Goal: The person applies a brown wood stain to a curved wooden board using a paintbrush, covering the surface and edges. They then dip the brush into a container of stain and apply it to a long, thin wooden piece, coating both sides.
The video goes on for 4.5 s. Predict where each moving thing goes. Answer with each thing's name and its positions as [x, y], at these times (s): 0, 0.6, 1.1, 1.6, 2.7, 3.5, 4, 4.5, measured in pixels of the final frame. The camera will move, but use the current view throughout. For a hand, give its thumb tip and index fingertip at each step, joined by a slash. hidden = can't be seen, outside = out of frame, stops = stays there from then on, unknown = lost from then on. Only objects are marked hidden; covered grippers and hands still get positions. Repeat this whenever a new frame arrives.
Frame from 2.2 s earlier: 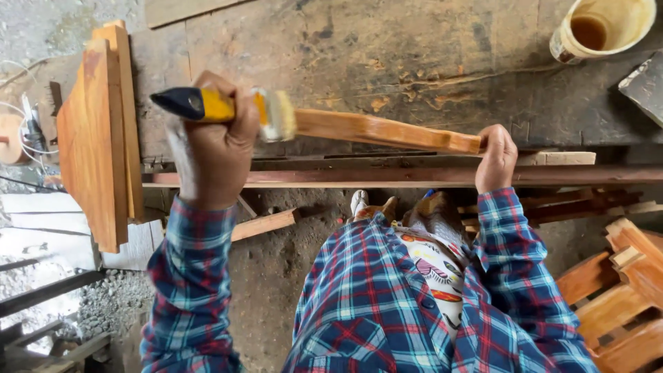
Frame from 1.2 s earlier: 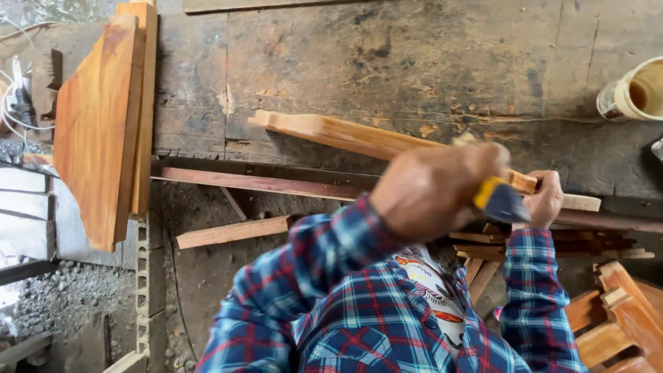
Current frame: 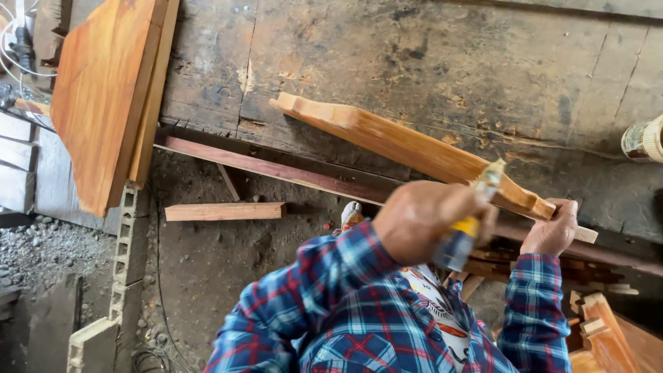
paintbrush with yellow and black handle: [471, 216] [454, 220] [252, 136] [242, 112] [256, 91] [212, 88] [243, 86] [225, 79]
curved wooden board: [414, 151] [417, 148] [429, 150] [442, 152] [459, 159] [446, 153] [440, 151] [448, 156]
left hand: [472, 231]/[483, 225] [454, 225]/[458, 224] [255, 119]/[259, 132] [243, 97]/[245, 108] [271, 96]/[256, 94] [221, 76]/[218, 91] [257, 88]/[236, 71] [220, 61]/[232, 74]
right hand: [564, 205]/[551, 211] [564, 204]/[552, 209] [566, 205]/[556, 213] [583, 203]/[570, 213] [588, 205]/[579, 204] [583, 203]/[569, 201] [567, 199]/[557, 193] [573, 205]/[562, 202]

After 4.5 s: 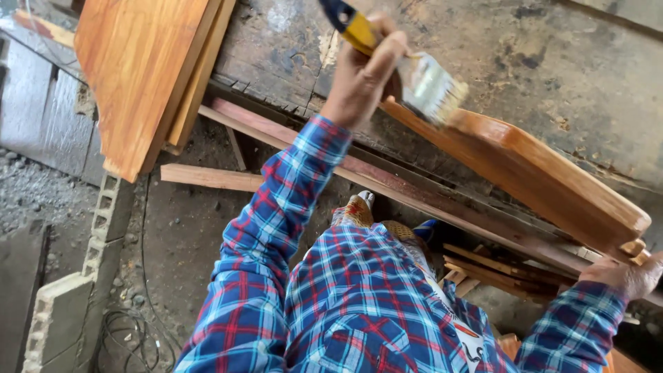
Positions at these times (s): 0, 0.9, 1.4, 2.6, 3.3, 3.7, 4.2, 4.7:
paintbrush with yellow and black handle: [392, 58] [389, 82] [322, 71] [363, 87] [465, 112] [642, 221] [645, 206] outside
curved wooden board: [523, 174] [520, 177] [519, 174] [519, 173] [506, 163] [476, 126] [505, 169] [483, 145]
left hand: [401, 35]/[400, 53] [401, 69]/[393, 87] [322, 56]/[321, 71] [371, 71]/[372, 79] [493, 100]/[473, 117] [636, 213]/[645, 203] [658, 227]/outside outside
right hand: outside/[648, 246] [651, 254]/[644, 248] [656, 256]/[647, 253] outside/[647, 239] [662, 255]/[641, 248] [652, 245]/[638, 255] [642, 239]/[618, 243] [633, 234]/[610, 239]

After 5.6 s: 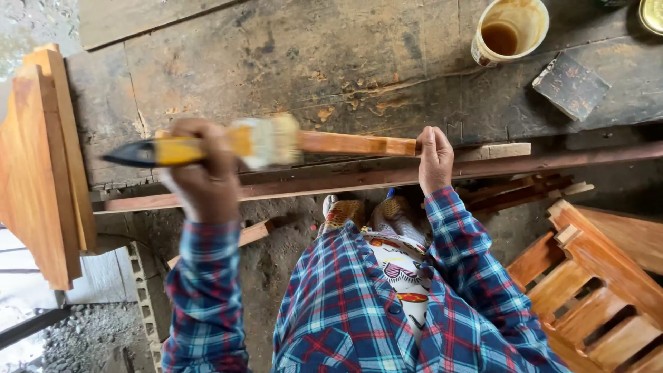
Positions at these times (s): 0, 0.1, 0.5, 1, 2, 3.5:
paintbrush with yellow and black handle: [207, 148] [149, 149] [246, 145] [382, 150] [132, 164] [159, 155]
curved wooden board: [309, 142] [291, 141] [299, 141] [289, 142] [308, 135] [293, 151]
left hand: [213, 128]/[214, 135] [156, 129]/[161, 136] [255, 123]/[259, 137] [401, 140]/[390, 140] [130, 147]/[139, 154] [166, 134]/[164, 154]
right hand: [430, 128]/[417, 146] [429, 128]/[418, 148] [430, 129]/[416, 147] [432, 130]/[419, 150] [428, 146]/[422, 147] [413, 113]/[417, 105]

